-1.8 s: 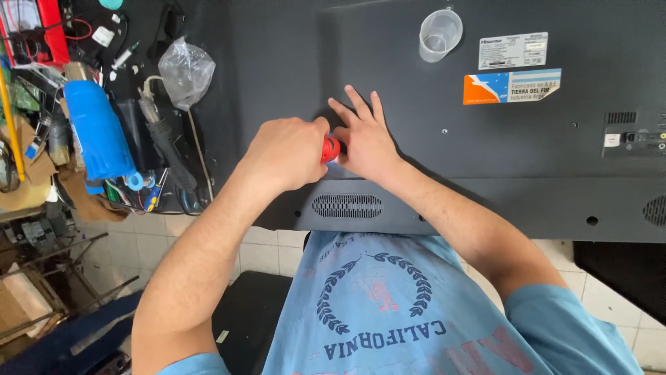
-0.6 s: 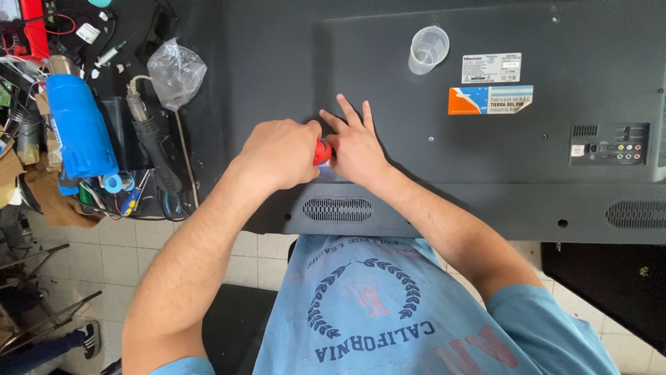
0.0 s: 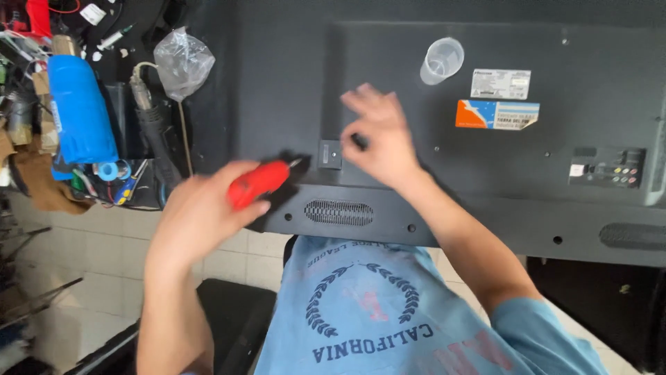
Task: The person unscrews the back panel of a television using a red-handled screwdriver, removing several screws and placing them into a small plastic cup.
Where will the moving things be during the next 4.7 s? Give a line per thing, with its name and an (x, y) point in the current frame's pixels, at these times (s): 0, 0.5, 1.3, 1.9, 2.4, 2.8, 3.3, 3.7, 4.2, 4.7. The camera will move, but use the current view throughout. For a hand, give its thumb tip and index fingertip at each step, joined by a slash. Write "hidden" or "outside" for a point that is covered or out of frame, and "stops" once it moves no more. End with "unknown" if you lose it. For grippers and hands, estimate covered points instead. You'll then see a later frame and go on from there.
red electric screwdriver: (259, 182) (184, 260) (177, 239) (196, 236) (203, 229) (200, 231) (199, 231) (196, 232) (182, 242) (173, 253)
left hand: (262, 209)/(255, 169) (195, 277)/(183, 248) (172, 259)/(177, 230) (189, 255)/(189, 235) (195, 247)/(192, 229) (194, 249)/(190, 232) (194, 249)/(190, 229) (190, 251)/(187, 230) (172, 260)/(173, 242) (167, 275)/(169, 246)
right hand: (347, 140)/(347, 141) (388, 104)/(383, 110) (235, 227)/(226, 210) (239, 233)/(233, 214) (236, 224)/(231, 212) (240, 224)/(231, 212) (241, 218)/(233, 212) (241, 219)/(233, 214) (233, 221)/(230, 216) (245, 210)/(242, 208)

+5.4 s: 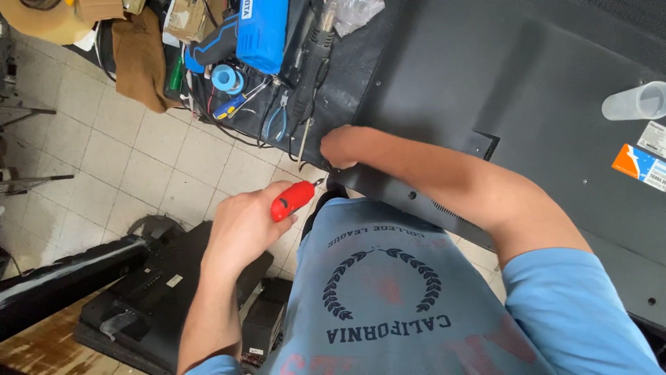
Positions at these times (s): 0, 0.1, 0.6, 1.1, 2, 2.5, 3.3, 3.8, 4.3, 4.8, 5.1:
red electric screwdriver: (292, 200) (300, 194) (317, 182) (315, 184) (363, 79) (365, 74) (376, 63) stops
left hand: (287, 222)/(289, 189) (294, 214)/(299, 184) (309, 202)/(313, 175) (307, 207)/(310, 176) (361, 96)/(358, 69) (360, 94)/(359, 67) (366, 71)/(370, 52) (372, 76)/(362, 69) (376, 78)/(370, 65) (368, 81)/(368, 57) (370, 81)/(370, 57)
right hand: (335, 161)/(340, 161) (333, 158)/(334, 161) (340, 160)/(332, 167) (338, 176)/(328, 168) (364, 96)/(357, 85) (362, 98)/(360, 86) (371, 91)/(382, 85) (371, 84)/(377, 89) (368, 93)/(374, 87) (379, 98)/(380, 79) (378, 97)/(381, 77)

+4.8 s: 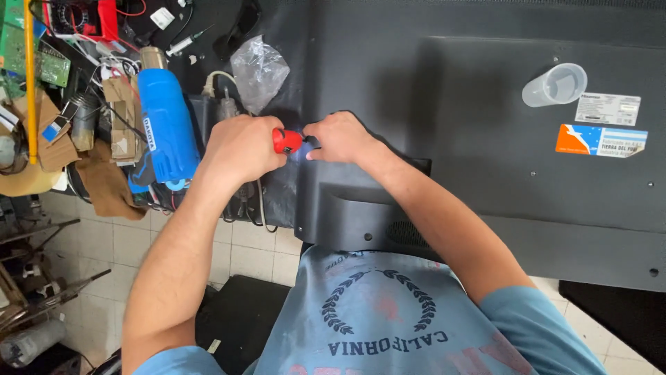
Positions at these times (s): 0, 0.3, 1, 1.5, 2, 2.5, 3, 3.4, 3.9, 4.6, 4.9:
red electric screwdriver: (286, 141) (286, 141) (279, 70) (291, 17) (299, 16) (302, 11) (298, 9) (300, 10) (299, 13) outside outside
left hand: (283, 159)/(278, 135) (282, 161)/(278, 137) (264, 92)/(270, 78) (275, 35)/(278, 24) (282, 35)/(281, 23) (283, 34)/(283, 18) (278, 29)/(280, 15) (281, 28)/(281, 15) (285, 32)/(280, 19) outside outside
right hand: (311, 156)/(308, 138) (310, 156)/(307, 136) (412, 108)/(404, 101) (574, 93)/(566, 86) (576, 94)/(562, 86) (387, 82)/(387, 67) (315, 53)/(322, 43) (314, 53)/(322, 35) (314, 57)/(323, 43) (315, 47)/(311, 46) (318, 52)/(311, 52)

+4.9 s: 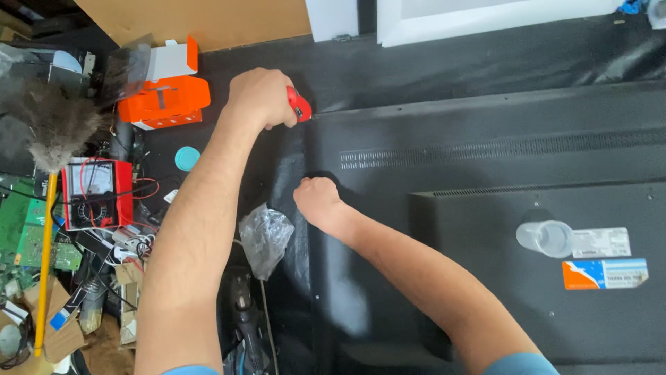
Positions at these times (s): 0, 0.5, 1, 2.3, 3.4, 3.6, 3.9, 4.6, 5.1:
red electric screwdriver: (299, 105) (305, 101) (314, 98) (300, 92) (304, 84) (296, 106) (290, 198) (302, 222) (376, 178)
left hand: (285, 121)/(290, 109) (291, 116)/(291, 105) (300, 114)/(298, 105) (293, 108)/(280, 101) (297, 103)/(284, 97) (281, 128)/(274, 118) (275, 215)/(280, 201) (284, 241)/(287, 222) (361, 203)/(364, 175)
right hand: (317, 201)/(310, 200) (314, 208)/(316, 203) (333, 147)/(333, 138) (346, 157)/(364, 180) (315, 114)/(316, 115) (322, 114)/(323, 111) (355, 136)/(349, 134) (349, 196)/(329, 202) (466, 260)/(487, 283)

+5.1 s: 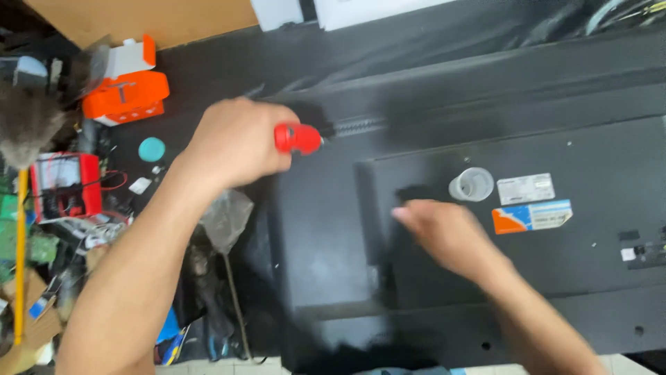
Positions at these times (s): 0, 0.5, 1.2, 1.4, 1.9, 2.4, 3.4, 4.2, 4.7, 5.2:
red electric screwdriver: (298, 138) (334, 58) (330, 57) (331, 62) (333, 65) (342, 58) (355, 51) (338, 51) stops
left hand: (285, 160)/(288, 137) (316, 72)/(319, 69) (318, 74)/(320, 68) (318, 80)/(318, 72) (324, 77)/(319, 68) (339, 72)/(332, 70) (349, 67)/(345, 63) (337, 72)/(330, 63) stops
right hand: (397, 212)/(419, 233) (496, 209)/(474, 202) (502, 197)/(478, 207) (505, 201)/(480, 208) (471, 193)/(459, 193) (399, 76)/(389, 66) (355, 78)/(336, 82) (357, 78)/(334, 83) (355, 78)/(338, 79) (357, 77)/(339, 85)

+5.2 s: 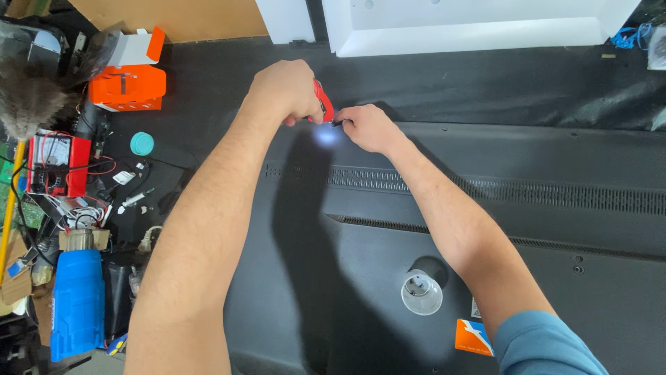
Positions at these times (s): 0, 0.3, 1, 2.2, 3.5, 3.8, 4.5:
red electric screwdriver: (324, 102) (327, 103) (322, 102) (316, 114) hidden (238, 372) (448, 112)
left hand: (316, 122)/(304, 111) (318, 123)/(307, 110) (315, 124)/(305, 107) (309, 138)/(304, 107) unknown
right hand: (351, 120)/(333, 123) (352, 122)/(334, 123) (352, 122)/(333, 125) (337, 125)/(333, 121) (401, 111)/(408, 107) (412, 111)/(416, 110) (472, 117)/(457, 103)

